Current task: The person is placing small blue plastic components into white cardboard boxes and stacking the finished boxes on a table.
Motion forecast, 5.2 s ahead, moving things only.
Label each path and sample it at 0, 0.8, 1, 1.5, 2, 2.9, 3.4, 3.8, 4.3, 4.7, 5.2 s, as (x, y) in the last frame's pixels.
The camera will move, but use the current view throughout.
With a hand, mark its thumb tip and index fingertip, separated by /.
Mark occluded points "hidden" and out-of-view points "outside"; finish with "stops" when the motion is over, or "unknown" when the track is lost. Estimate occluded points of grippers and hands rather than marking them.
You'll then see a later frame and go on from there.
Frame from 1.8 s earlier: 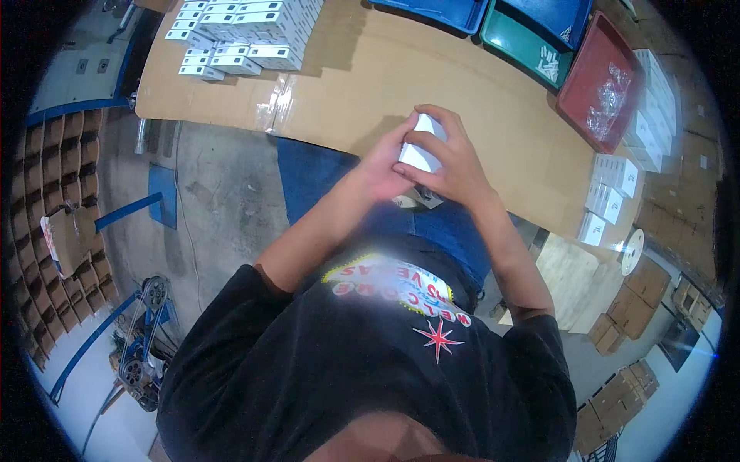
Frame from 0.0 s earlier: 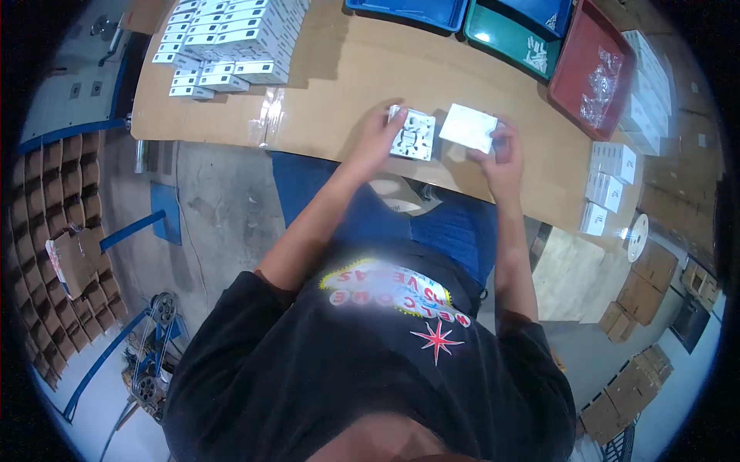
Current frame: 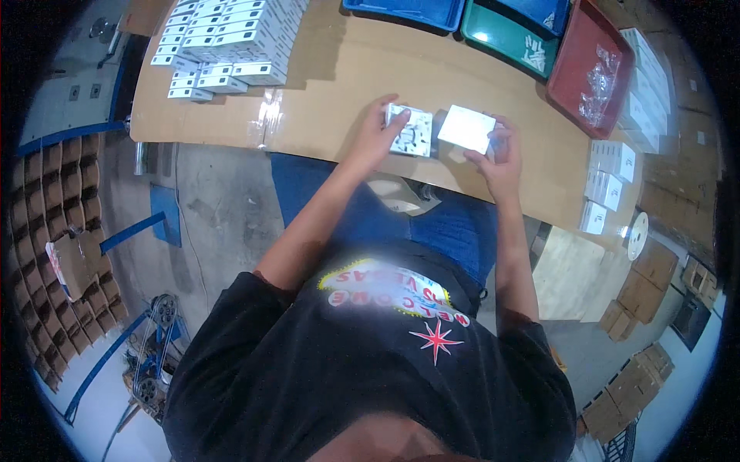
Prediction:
white plastic box base with molded interior: (410, 131) (408, 117) (409, 115) (402, 115) (402, 115) (402, 115) (409, 115) (416, 110) stops
small clear plastic bag: hidden hidden hidden hidden (580, 105) (581, 109) (514, 136) (446, 135) (429, 144) (435, 140) (437, 144)
left hand: (407, 114)/(403, 101) (415, 142)/(391, 86) (416, 141)/(390, 84) (400, 149)/(376, 95) (394, 147)/(375, 95) (397, 148)/(370, 93) (390, 133)/(383, 106) (435, 137)/(435, 127) (416, 138)/(416, 138) (426, 136)/(424, 133) (429, 136)/(431, 134)
right hand: (466, 151)/(490, 135) (461, 153)/(484, 118) (462, 151)/(484, 116) (520, 123)/(528, 115) (582, 109)/(591, 110) (579, 111)/(583, 110) (514, 136)/(515, 136) (444, 143)/(449, 145) (431, 150)/(429, 148) (439, 144)/(434, 141) (446, 143)/(452, 135)

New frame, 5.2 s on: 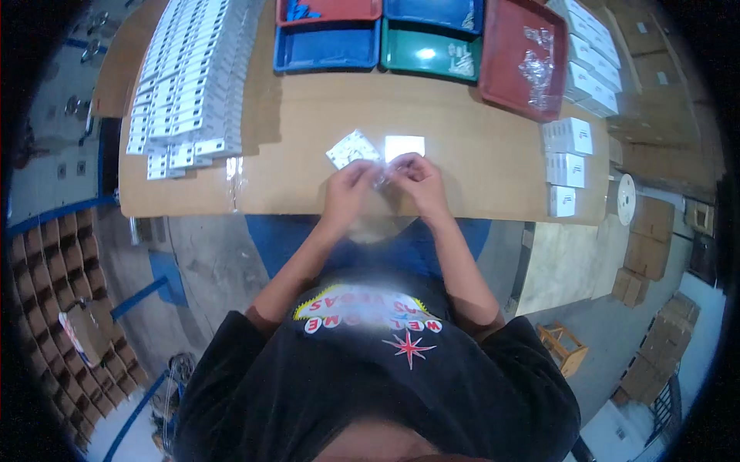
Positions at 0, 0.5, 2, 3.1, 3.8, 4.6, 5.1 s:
small clear plastic bag: (382, 177) (380, 187) (382, 183) (401, 170) (385, 184) (381, 185) (375, 184)
left hand: (373, 171)/(376, 168) (378, 179)/(376, 175) (380, 182)/(376, 179) (354, 181)/(345, 139) (379, 183)/(379, 183) (377, 186)/(375, 176) (384, 194)/(378, 175)
right hand: (389, 174)/(393, 165) (389, 182)/(390, 176) (396, 181)/(391, 178) (409, 171)/(404, 168) (394, 184)/(390, 179) (390, 185)/(392, 179) (387, 188)/(385, 180)

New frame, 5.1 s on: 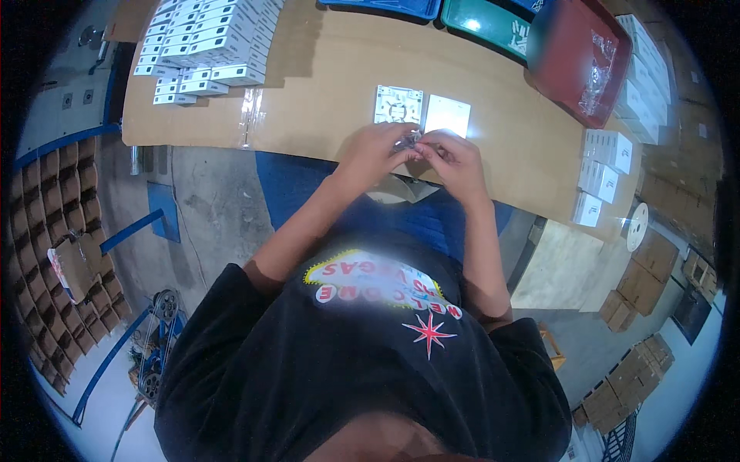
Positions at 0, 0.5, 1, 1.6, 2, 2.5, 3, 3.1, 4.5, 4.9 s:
white plastic wall plugs: hidden hidden hidden hidden hidden hidden (514, 42) (518, 51) (456, 120) (521, 52)
left hand: (418, 154)/(414, 132) (414, 148)/(410, 130) (415, 154)/(411, 134) (400, 159)/(398, 141) (397, 156)/(397, 139) (401, 154)/(399, 135) (400, 157)/(398, 139) (402, 157)/(399, 138) (412, 154)/(405, 135) (403, 158)/(398, 140)
right hand: (422, 148)/(421, 140) (424, 146)/(421, 132) (421, 148)/(419, 140) (497, 61)/(499, 56) (513, 41)/(511, 40) (508, 39)/(510, 40) (510, 39)/(514, 37) (508, 47)/(512, 46) (449, 116)/(446, 115) (516, 46)/(517, 43)

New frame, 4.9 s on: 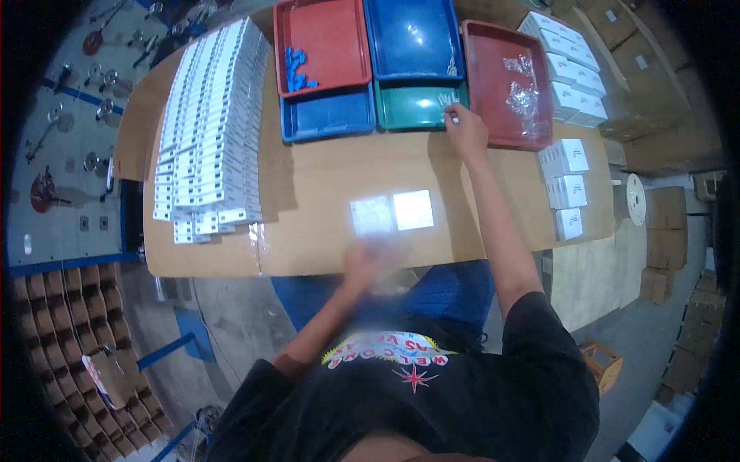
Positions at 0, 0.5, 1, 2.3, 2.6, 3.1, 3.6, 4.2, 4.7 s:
white plastic wall plugs: (454, 118) (439, 105) (441, 128) (442, 216) (430, 211) (393, 236) (385, 245) hidden hidden
right hand: (448, 114)/(449, 110) (441, 105)/(441, 100) (441, 134)/(442, 125) (437, 220)/(437, 212) (427, 216)/(424, 209) (402, 237)/(400, 230) (392, 241)/(394, 236) (392, 241)/(394, 237) (436, 112)/(437, 110)

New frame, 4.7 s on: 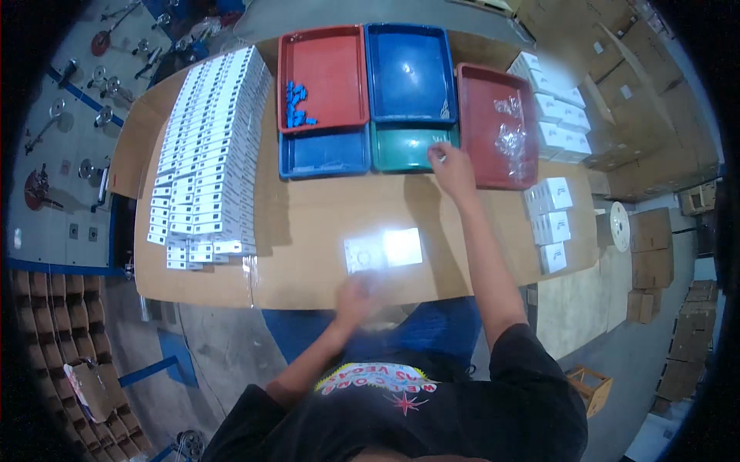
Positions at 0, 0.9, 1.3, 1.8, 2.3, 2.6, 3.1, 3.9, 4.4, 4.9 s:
small metal screw: hidden hidden (425, 122) (387, 271) hidden hidden hidden hidden hidden hidden
right hand: (429, 154)/(430, 152) (429, 108)/(432, 104) (423, 126)/(424, 125) (393, 269)/(390, 267) (382, 273)/(382, 271) (385, 273)/(386, 270) (384, 273)/(383, 272) (410, 172)/(410, 166) (406, 111)/(398, 112) (406, 116)/(401, 114)

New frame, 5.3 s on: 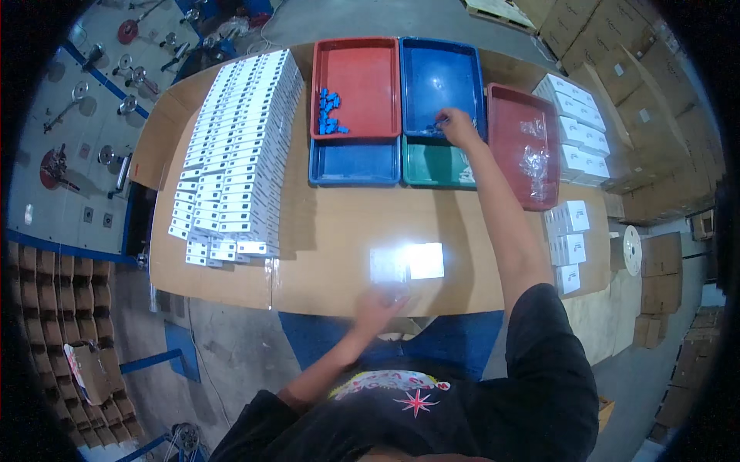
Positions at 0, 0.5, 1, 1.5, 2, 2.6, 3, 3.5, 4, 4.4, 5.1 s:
small clear plastic bag: (393, 296) (398, 292) (398, 294) (397, 292) (396, 294) (398, 290) (401, 283) (398, 282) (397, 283) (397, 281) (391, 278)
small metal screw: (438, 124) (426, 245) (407, 283) hidden hidden hidden hidden hidden hidden hidden hidden
left hand: (402, 299)/(395, 286) (407, 296)/(398, 283) (407, 299)/(399, 283) (405, 297)/(399, 281) (403, 299)/(399, 280) (402, 300)/(400, 280) (397, 290)/(397, 280) (392, 286)/(392, 281) (388, 283)/(390, 279) (388, 282)/(390, 278) (377, 278)/(383, 272)
right hand: (434, 127)/(431, 120) (424, 250)/(421, 240) (404, 285)/(405, 279) (408, 282)/(407, 278) (405, 290)/(407, 285) (403, 289)/(407, 283) (407, 281)/(405, 275) (405, 279)/(403, 277) (404, 282)/(405, 278) (406, 281)/(404, 275) (402, 280)/(399, 276)

